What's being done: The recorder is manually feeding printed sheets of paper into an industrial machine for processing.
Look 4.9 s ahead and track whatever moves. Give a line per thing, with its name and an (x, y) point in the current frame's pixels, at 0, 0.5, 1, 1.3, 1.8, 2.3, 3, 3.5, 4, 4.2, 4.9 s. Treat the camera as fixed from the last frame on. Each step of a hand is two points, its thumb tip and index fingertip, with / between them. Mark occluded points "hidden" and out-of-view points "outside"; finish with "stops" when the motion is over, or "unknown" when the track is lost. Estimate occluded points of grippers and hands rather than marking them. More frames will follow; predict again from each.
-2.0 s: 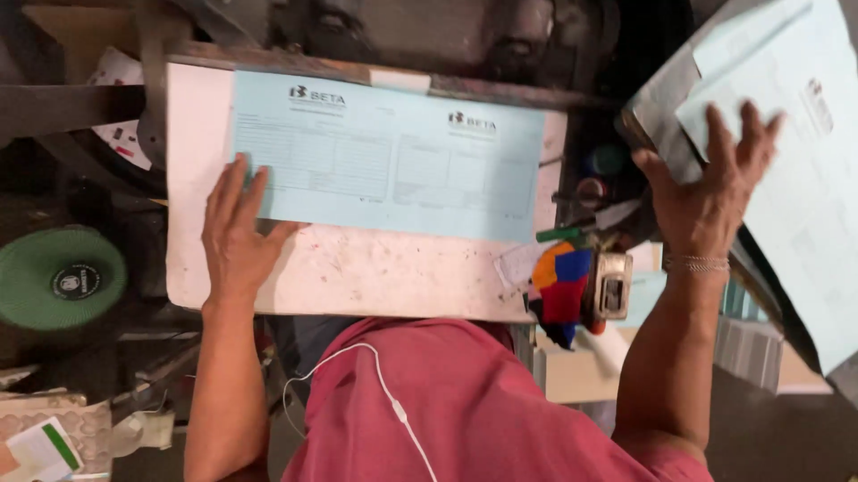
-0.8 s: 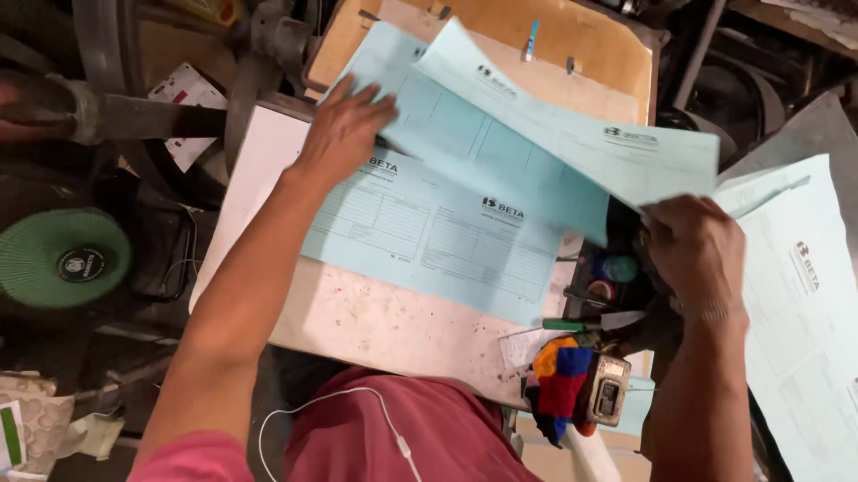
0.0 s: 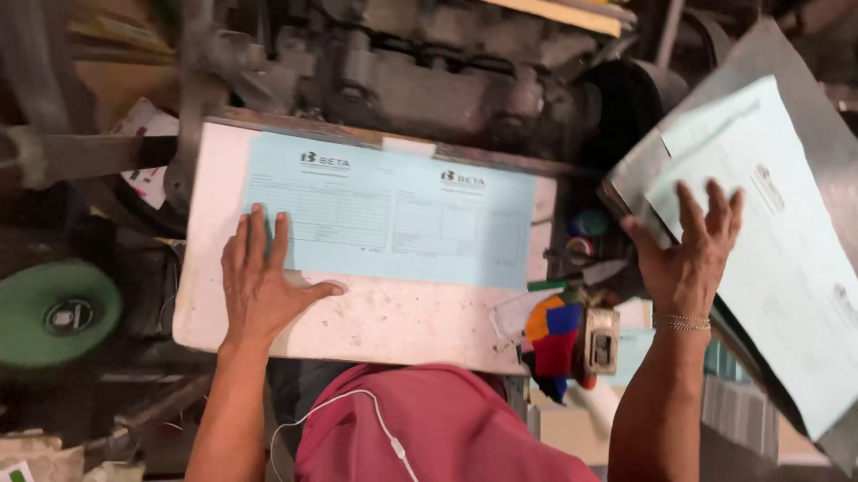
light blue printed form: hidden hidden (430, 32) (400, 158) (364, 223) (384, 220) (384, 220) hidden hidden hidden hidden
light blue printed form: (771, 254) (752, 269) (560, 147) (448, 58) hidden hidden (413, 49) (339, 241) (351, 217) (367, 218) (367, 218)
light blue printed form: hidden (779, 229) (779, 229) (779, 229) (779, 229) (739, 272) (551, 143) (401, 56) (414, 57) (419, 57) (442, 59)
light blue printed form: hidden hidden hidden hidden hidden hidden (738, 262) (738, 262) (738, 262) (723, 269) (611, 201)
left hand: (339, 285)/(289, 224) (455, 261)/(442, 166) (396, 100)/(387, 31) (275, 163)/(303, 145) (298, 289)/(250, 224) (336, 267)/(291, 184) (380, 114)/(377, 47) (241, 254)/(268, 231) (297, 277)/(262, 224) (306, 263)/(263, 212) (425, 111)/(436, 98)
right hand: (623, 220)/(655, 188) (652, 256)/(654, 236) (670, 254)/(671, 261) (578, 117)/(576, 111) (539, 139)/(540, 96) (664, 266)/(673, 245) (661, 249)/(659, 256) (530, 104)/(529, 95) (606, 220)/(643, 189) (649, 262)/(692, 241) (677, 301)/(674, 299)

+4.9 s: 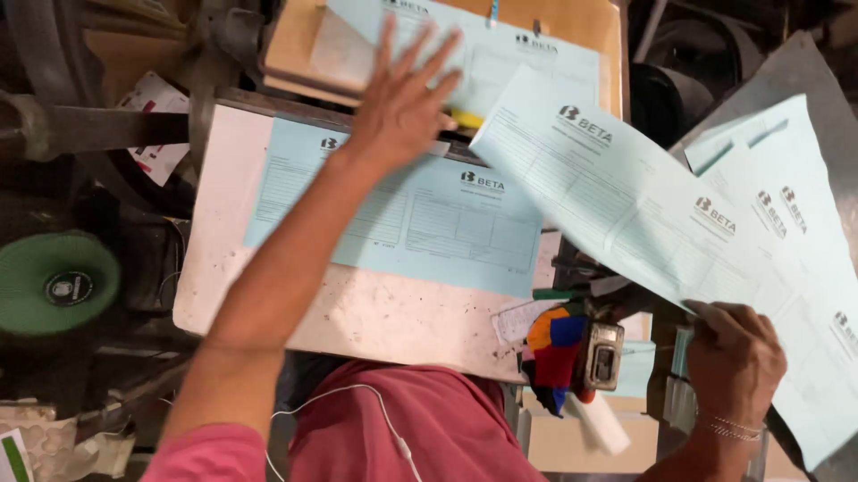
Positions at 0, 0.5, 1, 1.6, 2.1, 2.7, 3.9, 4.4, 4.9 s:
light blue printed form: (476, 56) (387, 194) (393, 219) (414, 208) (414, 208) (414, 208) hidden hidden hidden
light blue printed form: (630, 201) (446, 52) hidden hidden (460, 42) (390, 252) (375, 214) (375, 214) hidden
light blue printed form: (791, 295) (791, 295) (791, 295) (713, 273) (566, 146) (425, 64) (525, 80) (394, 180) (375, 225)
light blue printed form: hidden hidden hidden (784, 260) (784, 260) (784, 260) (621, 214) (443, 69) hidden
left hand: (451, 109)/(463, 97) (268, 213)/(299, 194) (318, 282)/(290, 221) (536, 253)/(552, 199) (404, 108)/(403, 47) (263, 270)/(283, 236) (485, 178)/(489, 183) (256, 180)/(286, 162) (299, 289)/(265, 222)
right hand: (693, 302)/(690, 301) (571, 104)/(568, 96) (593, 214)/(607, 190) (651, 267)/(640, 257) (668, 240)/(664, 242) (530, 120)/(528, 106) (654, 315)/(652, 305) (569, 125)/(574, 118) (549, 197)/(555, 165)

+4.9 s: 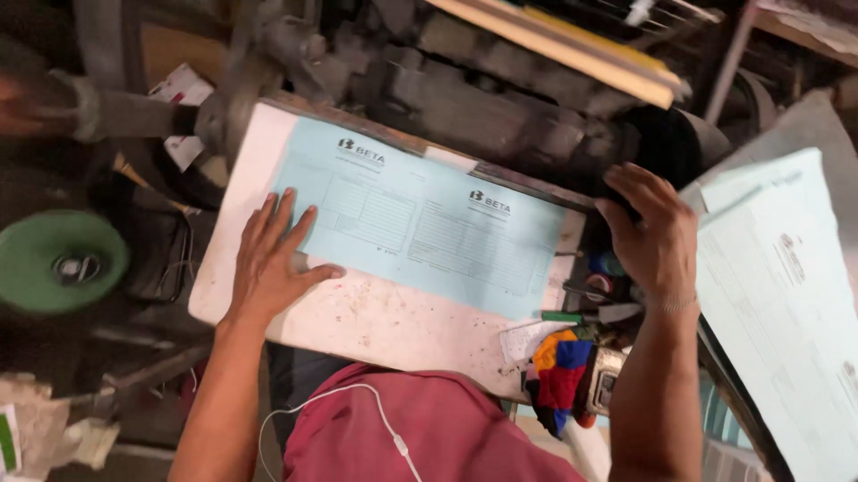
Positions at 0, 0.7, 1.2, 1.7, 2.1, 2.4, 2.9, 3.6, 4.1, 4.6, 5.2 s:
light blue printed form: (418, 221) (442, 214) (442, 214) hidden hidden hidden hidden hidden hidden hidden hidden
light blue printed form: hidden hidden (488, 57) (386, 230) (436, 225) (522, 249) (522, 249) (522, 249) hidden hidden hidden
light blue printed form: (784, 301) (752, 301) (581, 152) (467, 49) hidden hidden hidden (429, 210) (427, 236) (449, 235) (449, 235)
light blue printed form: hidden (800, 287) (800, 287) (800, 287) (800, 287) (786, 313) (782, 335) (503, 65) hidden hidden (498, 76)
light blue printed form: hidden hidden hidden hidden hidden hidden (829, 302) (829, 302) (829, 302) (818, 350) (648, 185)
left hand: (338, 278)/(312, 210) (595, 272)/(637, 233) (425, 112)/(428, 49) (278, 240)/(306, 221) (317, 272)/(296, 204) (337, 253)/(311, 176) (658, 290)/(679, 281) (319, 226)/(349, 210) (345, 306)/(324, 237) (576, 291)/(592, 212) (470, 145)/(470, 76)
right hand: (595, 206)/(604, 175) (656, 285)/(649, 264) (681, 260)/(678, 262) (564, 106)/(563, 95) (651, 226)/(678, 194) (697, 291)/(736, 274) (706, 326)/(693, 329) (601, 126)/(598, 119) (623, 278)/(644, 246) (695, 304)/(720, 289) (765, 301)/(741, 303)

